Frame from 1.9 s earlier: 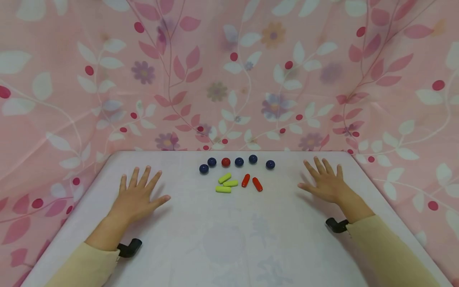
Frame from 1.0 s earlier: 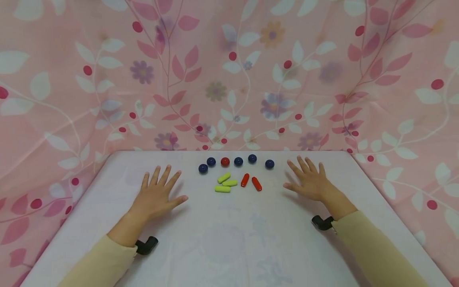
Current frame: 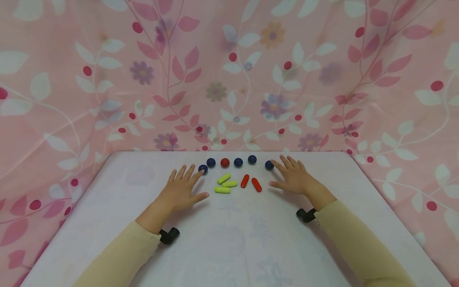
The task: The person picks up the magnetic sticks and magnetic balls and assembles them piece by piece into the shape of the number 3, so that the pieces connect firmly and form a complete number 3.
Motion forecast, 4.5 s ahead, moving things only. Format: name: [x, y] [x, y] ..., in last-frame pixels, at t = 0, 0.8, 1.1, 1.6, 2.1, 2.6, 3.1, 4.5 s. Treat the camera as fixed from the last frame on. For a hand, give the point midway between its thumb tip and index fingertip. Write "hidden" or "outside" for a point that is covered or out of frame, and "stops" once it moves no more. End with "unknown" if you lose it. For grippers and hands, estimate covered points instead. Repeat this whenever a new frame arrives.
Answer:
yellow-green magnetic stick: [222, 191] [222, 191] [222, 191] [222, 191] [223, 190] [223, 190] [221, 191] [225, 201]
blue magnetic ball: [270, 165] [270, 165] [270, 165] [270, 165] [270, 165] [270, 165] [269, 167] [257, 193]
left hand: [204, 183] [213, 186] [216, 188] [218, 189] [218, 190] [218, 190] [217, 192] [220, 204]
right hand: [270, 172] [265, 168] [266, 165] [265, 165] [266, 164] [266, 165] [266, 169] [253, 195]

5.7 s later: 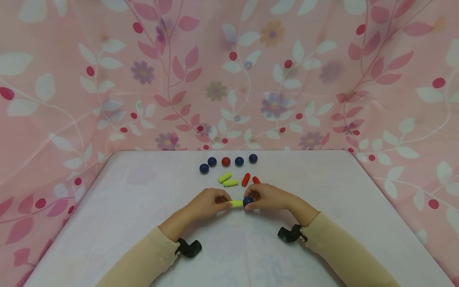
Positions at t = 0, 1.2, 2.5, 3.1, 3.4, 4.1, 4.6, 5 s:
left hand: [230, 206] [229, 205] [211, 176] [204, 164] [204, 164] [204, 167] stops

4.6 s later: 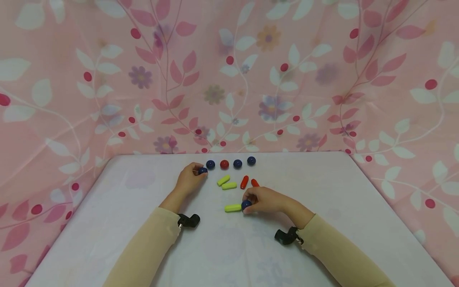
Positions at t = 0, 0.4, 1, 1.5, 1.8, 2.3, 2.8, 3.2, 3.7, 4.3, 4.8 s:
blue magnetic ball: [203, 171] [203, 173] [208, 184] [211, 191] [213, 196] [215, 202] [218, 206] stops
left hand: [202, 170] [202, 173] [207, 184] [212, 191] [213, 197] [215, 203] [217, 206] stops

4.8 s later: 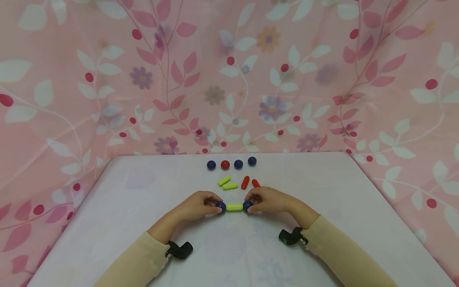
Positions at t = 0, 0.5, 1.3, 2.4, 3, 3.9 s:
right hand: [245, 208] [247, 207] [255, 188] [252, 185] [254, 187] [249, 190]

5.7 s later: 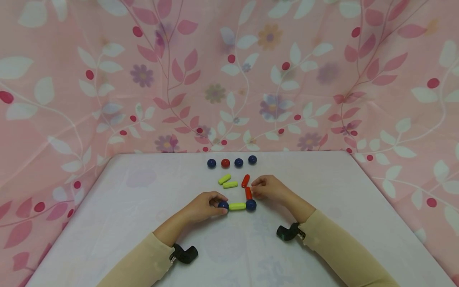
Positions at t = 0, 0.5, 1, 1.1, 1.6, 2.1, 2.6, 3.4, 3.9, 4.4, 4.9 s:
blue magnetic ball: [252, 159] [252, 159] [252, 159] [252, 159] [252, 159] [252, 160] [252, 160] [254, 163] [254, 168] [254, 173] [253, 179]
left hand: [226, 208] [226, 207] [227, 207] [226, 208] [226, 207] [226, 207] [226, 207] [229, 206] [237, 205] [240, 207] [240, 208]
right hand: [250, 189] [253, 181] [255, 167] [255, 164] [253, 157] [251, 157] [250, 158] [252, 161] [252, 167] [251, 173] [251, 178]

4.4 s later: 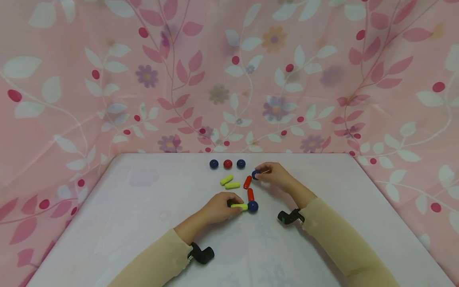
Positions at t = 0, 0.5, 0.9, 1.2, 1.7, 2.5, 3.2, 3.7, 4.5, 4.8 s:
blue magnetic ball: [256, 175] [256, 180] [255, 181] [254, 183] [252, 183] stops
left hand: [242, 208] [242, 209] [243, 210] [244, 210] [243, 210] [244, 211] [244, 211] [244, 211] [243, 210] [237, 198]
right hand: [254, 174] [253, 179] [252, 180] [251, 181] [249, 182] [247, 184] [252, 182] [253, 190] [251, 196] [251, 196]

